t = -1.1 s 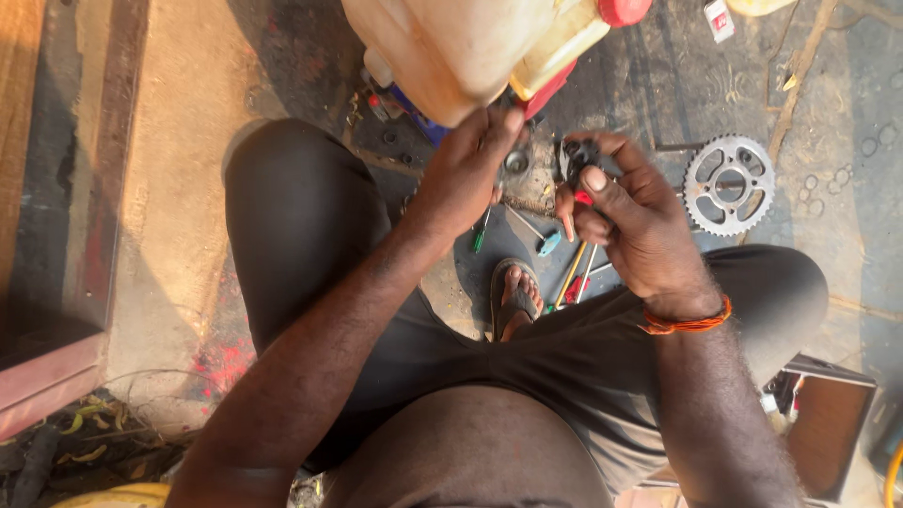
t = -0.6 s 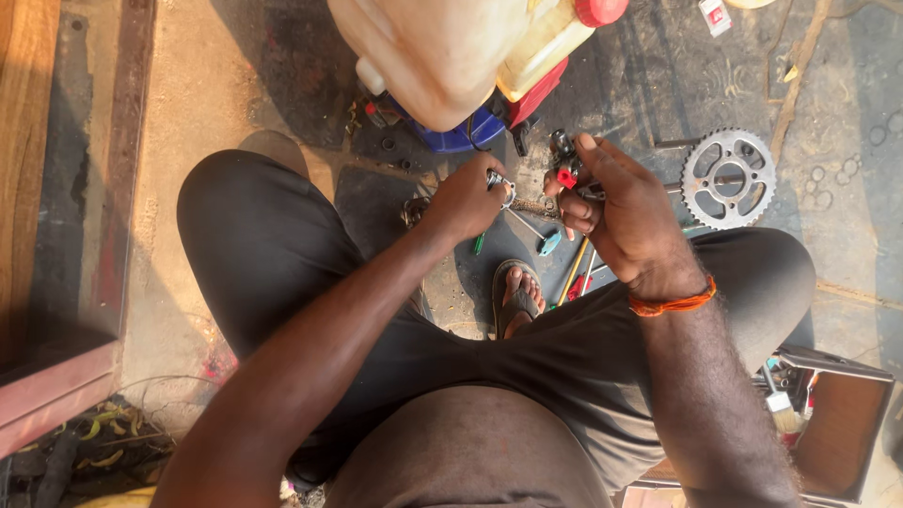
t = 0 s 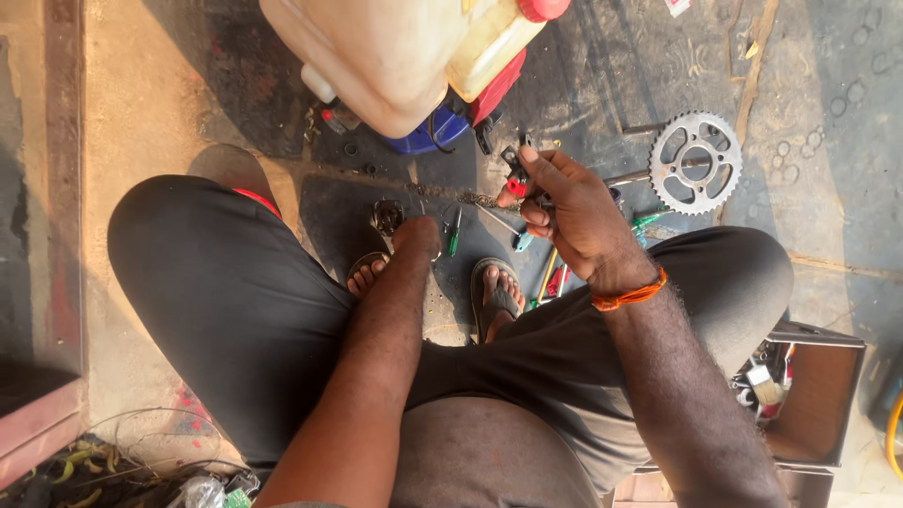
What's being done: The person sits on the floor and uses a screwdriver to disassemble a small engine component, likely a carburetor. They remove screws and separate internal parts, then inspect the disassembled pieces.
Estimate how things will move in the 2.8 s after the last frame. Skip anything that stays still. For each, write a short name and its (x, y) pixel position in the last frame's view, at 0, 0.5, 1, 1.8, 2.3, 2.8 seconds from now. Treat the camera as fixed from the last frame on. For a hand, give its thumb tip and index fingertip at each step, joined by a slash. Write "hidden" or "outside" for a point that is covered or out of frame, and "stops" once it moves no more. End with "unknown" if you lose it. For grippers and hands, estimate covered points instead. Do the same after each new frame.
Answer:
small black carburetor with red lever: (516, 172) (512, 176) (497, 190) (488, 143) (501, 149) (474, 119)
small shiny metal carburetor part: (435, 254) (429, 250) (419, 242) hidden hidden hidden
left hand: (433, 244)/(427, 235) (452, 237)/(439, 226) (483, 162)/(487, 170) (476, 153)/(465, 133) (488, 157)/(476, 138) (428, 144)/(427, 117)
right hand: (531, 148)/(517, 167) (525, 154)/(516, 185) (499, 168)/(499, 173) (459, 226)/(456, 224) (460, 179)/(460, 152) (615, 25)/(594, 22)

